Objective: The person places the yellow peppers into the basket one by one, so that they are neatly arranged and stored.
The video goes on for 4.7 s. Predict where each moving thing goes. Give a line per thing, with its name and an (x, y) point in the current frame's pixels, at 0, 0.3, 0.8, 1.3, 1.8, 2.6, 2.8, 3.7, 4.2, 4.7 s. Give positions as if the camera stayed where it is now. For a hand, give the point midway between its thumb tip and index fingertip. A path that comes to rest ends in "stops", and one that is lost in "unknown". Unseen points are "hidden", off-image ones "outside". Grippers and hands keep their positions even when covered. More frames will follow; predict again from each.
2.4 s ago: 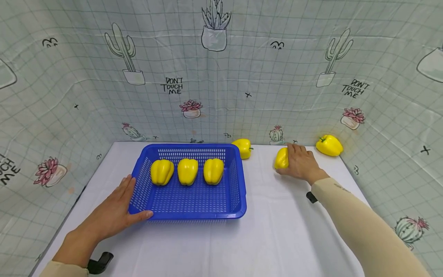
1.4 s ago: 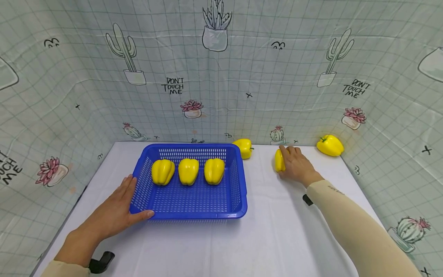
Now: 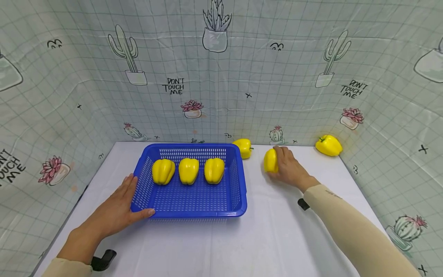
yellow bell pepper: (271, 162) (267, 158) (254, 154) (229, 155) (192, 158) (160, 178) (158, 186) (154, 195) (158, 194) (158, 194)
right hand: (272, 160) (267, 158) (255, 155) (230, 155) (193, 158) (163, 179) (161, 185) (157, 193) (169, 172) (221, 139)

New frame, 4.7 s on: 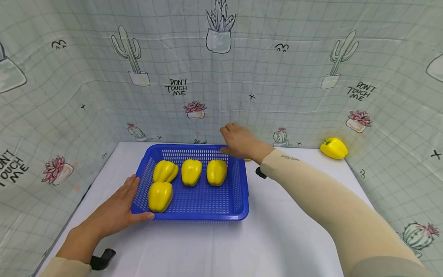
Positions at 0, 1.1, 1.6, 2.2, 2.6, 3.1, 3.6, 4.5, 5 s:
yellow bell pepper: hidden (242, 147) (258, 159) (261, 158) (260, 158) (260, 159) (259, 159) (254, 149) (231, 153)
right hand: (224, 142) (244, 147) (260, 154) (263, 155) (262, 157) (261, 158) (259, 158) (256, 148) (232, 152)

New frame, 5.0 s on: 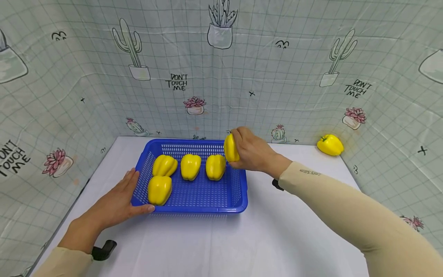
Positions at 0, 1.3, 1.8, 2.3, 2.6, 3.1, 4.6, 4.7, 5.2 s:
yellow bell pepper: (231, 148) (184, 185) (183, 191) (183, 193) (184, 193) (188, 194) stops
right hand: (232, 148) (187, 185) (184, 191) (184, 190) (184, 189) (195, 170) (324, 140) (324, 141) (327, 145)

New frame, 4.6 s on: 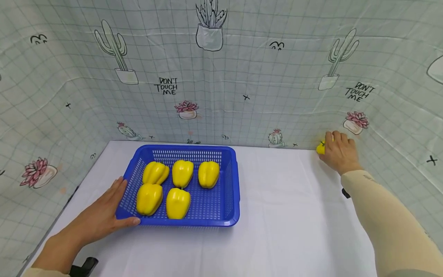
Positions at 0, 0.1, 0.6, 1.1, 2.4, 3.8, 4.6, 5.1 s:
yellow bell pepper: (323, 148) (323, 149) (323, 151) (321, 155) (317, 169) (237, 162) (203, 195) (202, 204)
right hand: (324, 145) (324, 146) (328, 150) (323, 155) (321, 167) (241, 161) (208, 194) (206, 201)

